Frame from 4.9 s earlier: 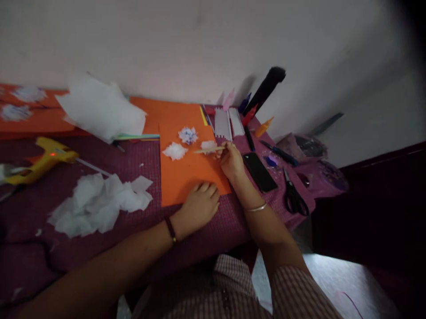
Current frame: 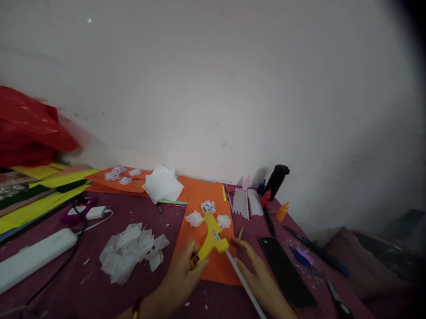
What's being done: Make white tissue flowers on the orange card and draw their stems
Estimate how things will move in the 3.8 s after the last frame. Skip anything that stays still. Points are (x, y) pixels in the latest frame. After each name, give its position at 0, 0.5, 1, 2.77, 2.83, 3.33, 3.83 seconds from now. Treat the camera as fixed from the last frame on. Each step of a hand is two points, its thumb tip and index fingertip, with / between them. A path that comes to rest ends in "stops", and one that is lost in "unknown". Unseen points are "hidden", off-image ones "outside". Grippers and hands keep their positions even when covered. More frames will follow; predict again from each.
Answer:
yellow hot glue gun: (212, 237) (228, 243) (230, 250) (221, 259) (222, 260) (228, 251) (225, 254)
left hand: (204, 260)/(197, 262) (224, 278)/(228, 272) (218, 298)/(222, 300) (211, 291)/(215, 290) (207, 278)/(211, 283) (179, 219)/(178, 220) (193, 248)/(195, 259)
right hand: (236, 258)/(232, 241) (221, 251)/(219, 245) (218, 254)/(221, 258) (216, 267)/(219, 259) (216, 266)/(220, 258) (221, 255)/(220, 253) (217, 259)/(219, 255)

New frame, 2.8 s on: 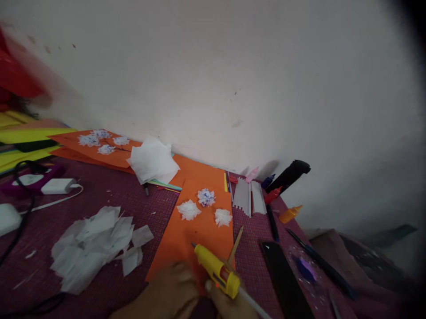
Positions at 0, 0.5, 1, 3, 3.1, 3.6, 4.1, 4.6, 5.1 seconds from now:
yellow hot glue gun: (217, 271) (225, 260) (222, 262) (226, 246) (225, 246) (228, 244) (246, 244) (231, 242) (227, 243)
orange card with three tissue flowers: (196, 234) (196, 234) (203, 231) (207, 210) (207, 208) (208, 210) (206, 212) (207, 211) (204, 207)
wooden pencil: (236, 245) (238, 243) (240, 245) (247, 250) (247, 248) (248, 248) stops
left hand: (196, 294)/(200, 299) (167, 214)/(166, 211) (182, 253)/(183, 265) (188, 233)/(194, 218) (188, 233)/(195, 219) (189, 231)/(197, 218) (188, 232)/(195, 216) (187, 232)/(194, 218) (186, 229)/(193, 214)
right hand: (209, 281)/(214, 267) (217, 267)/(214, 258) (212, 270)/(213, 259) (221, 257)/(222, 247) (221, 256)/(221, 246) (223, 252)/(224, 242) (242, 253)/(243, 239) (227, 249)/(227, 240) (226, 251)/(225, 247)

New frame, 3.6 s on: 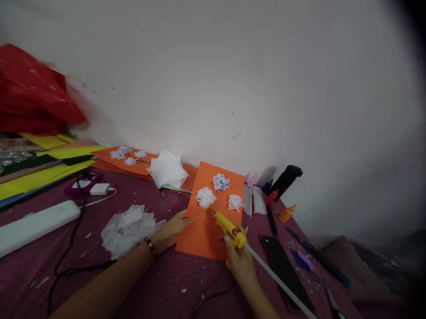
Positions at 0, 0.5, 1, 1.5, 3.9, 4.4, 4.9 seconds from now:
yellow hot glue gun: (230, 230) (243, 229) (233, 229) (229, 229) (230, 235) (229, 236) hidden
right hand: (226, 236)/(227, 230) (240, 233)/(241, 226) (229, 233)/(229, 228) (229, 235)/(228, 234) (223, 239)/(223, 237) (222, 241)/(223, 239) unknown

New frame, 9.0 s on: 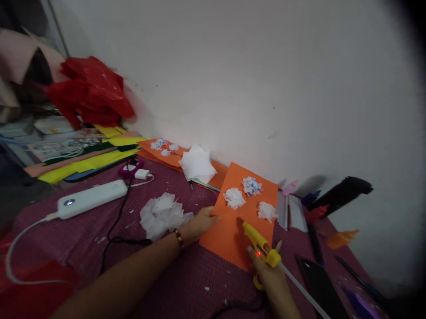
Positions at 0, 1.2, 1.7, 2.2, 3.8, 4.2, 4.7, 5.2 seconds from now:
yellow hot glue gun: hidden (267, 244) (261, 246) hidden hidden (258, 242) stops

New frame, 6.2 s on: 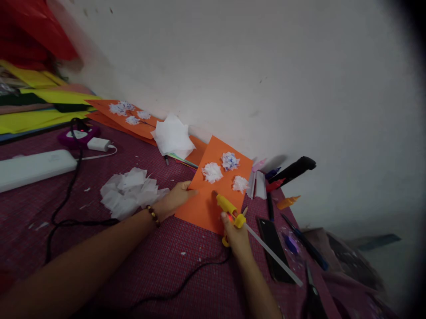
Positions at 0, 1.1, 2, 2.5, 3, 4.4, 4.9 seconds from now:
orange card with three tissue flowers: (217, 185) (216, 186) (216, 186) (214, 187) (215, 188) (216, 193) (207, 212)
left hand: (204, 194)/(207, 187) (202, 195)/(206, 186) (201, 195)/(206, 189) (200, 196)/(205, 190) (200, 195)/(206, 189) (200, 197)/(205, 194) (192, 202)/(195, 202)

